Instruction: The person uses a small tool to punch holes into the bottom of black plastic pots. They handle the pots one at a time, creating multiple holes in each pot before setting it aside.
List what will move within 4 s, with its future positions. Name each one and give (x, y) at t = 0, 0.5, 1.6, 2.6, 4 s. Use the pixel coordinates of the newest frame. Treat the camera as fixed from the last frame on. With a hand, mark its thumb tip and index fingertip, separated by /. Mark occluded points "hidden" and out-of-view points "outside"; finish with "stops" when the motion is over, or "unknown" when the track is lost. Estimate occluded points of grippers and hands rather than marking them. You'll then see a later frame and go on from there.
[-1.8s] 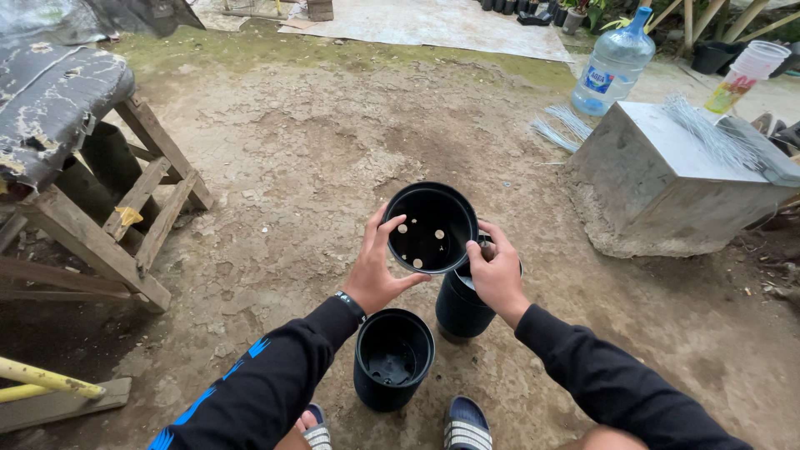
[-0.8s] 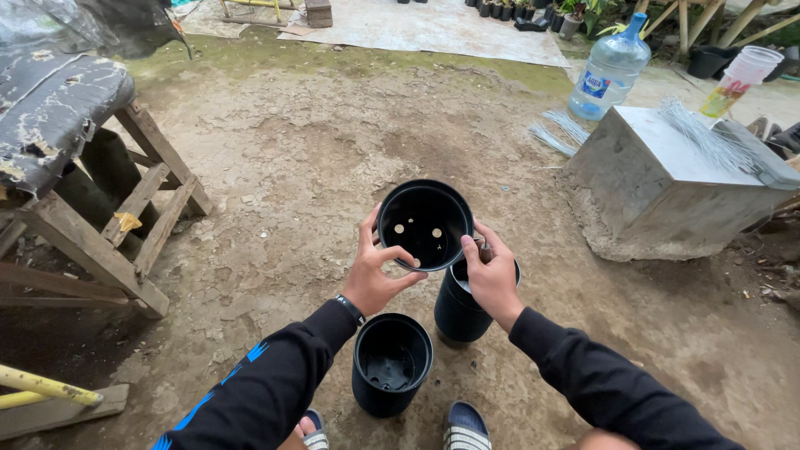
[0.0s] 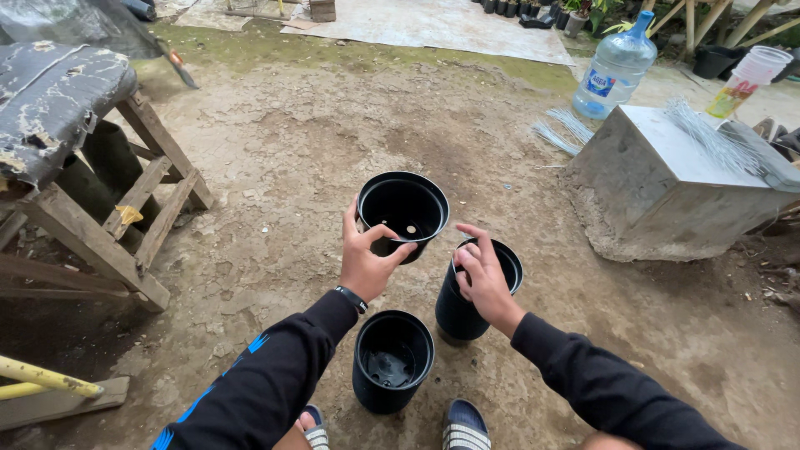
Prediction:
black plastic pot: (402, 215) (412, 238) (417, 230) (410, 209) (414, 230)
small hole-punching tool: (472, 257) (452, 263) hidden hidden hidden
right hand: (463, 256)/(459, 232) (440, 264)/(439, 230) (434, 256)/(435, 227) stops

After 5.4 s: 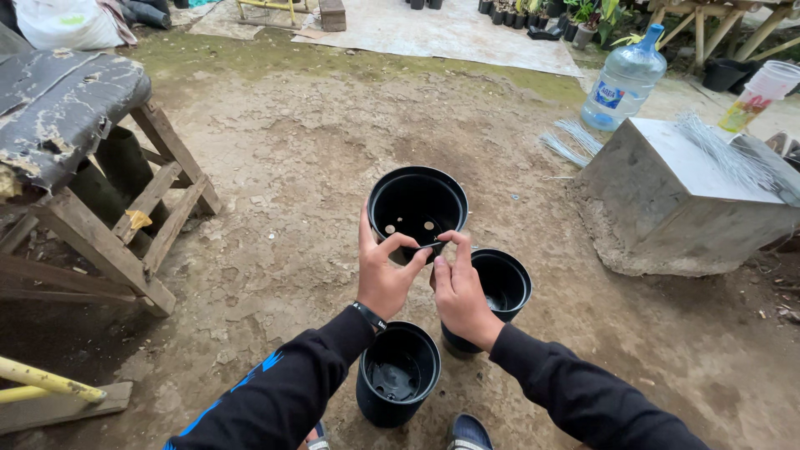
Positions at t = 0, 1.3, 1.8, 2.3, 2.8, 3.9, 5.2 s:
black plastic pot: (418, 214) (426, 198) (432, 199) (441, 199) (489, 216) (495, 284) (495, 284)
black plastic pot: (399, 366) (399, 366) (399, 366) (399, 366) (399, 366) (397, 367) (422, 313)
left hand: (427, 250)/(416, 247) (433, 248)/(427, 248) (439, 253)/(432, 251) (453, 247)/(440, 244) (490, 256)/(477, 252) (400, 428)/(405, 410) (422, 327)/(416, 309)
right hand: (437, 258)/(441, 236) (442, 248)/(444, 242) (448, 251)/(451, 241) (459, 255)/(457, 254) (498, 269)/(499, 278) (475, 416)/(482, 432) (446, 302)/(449, 304)

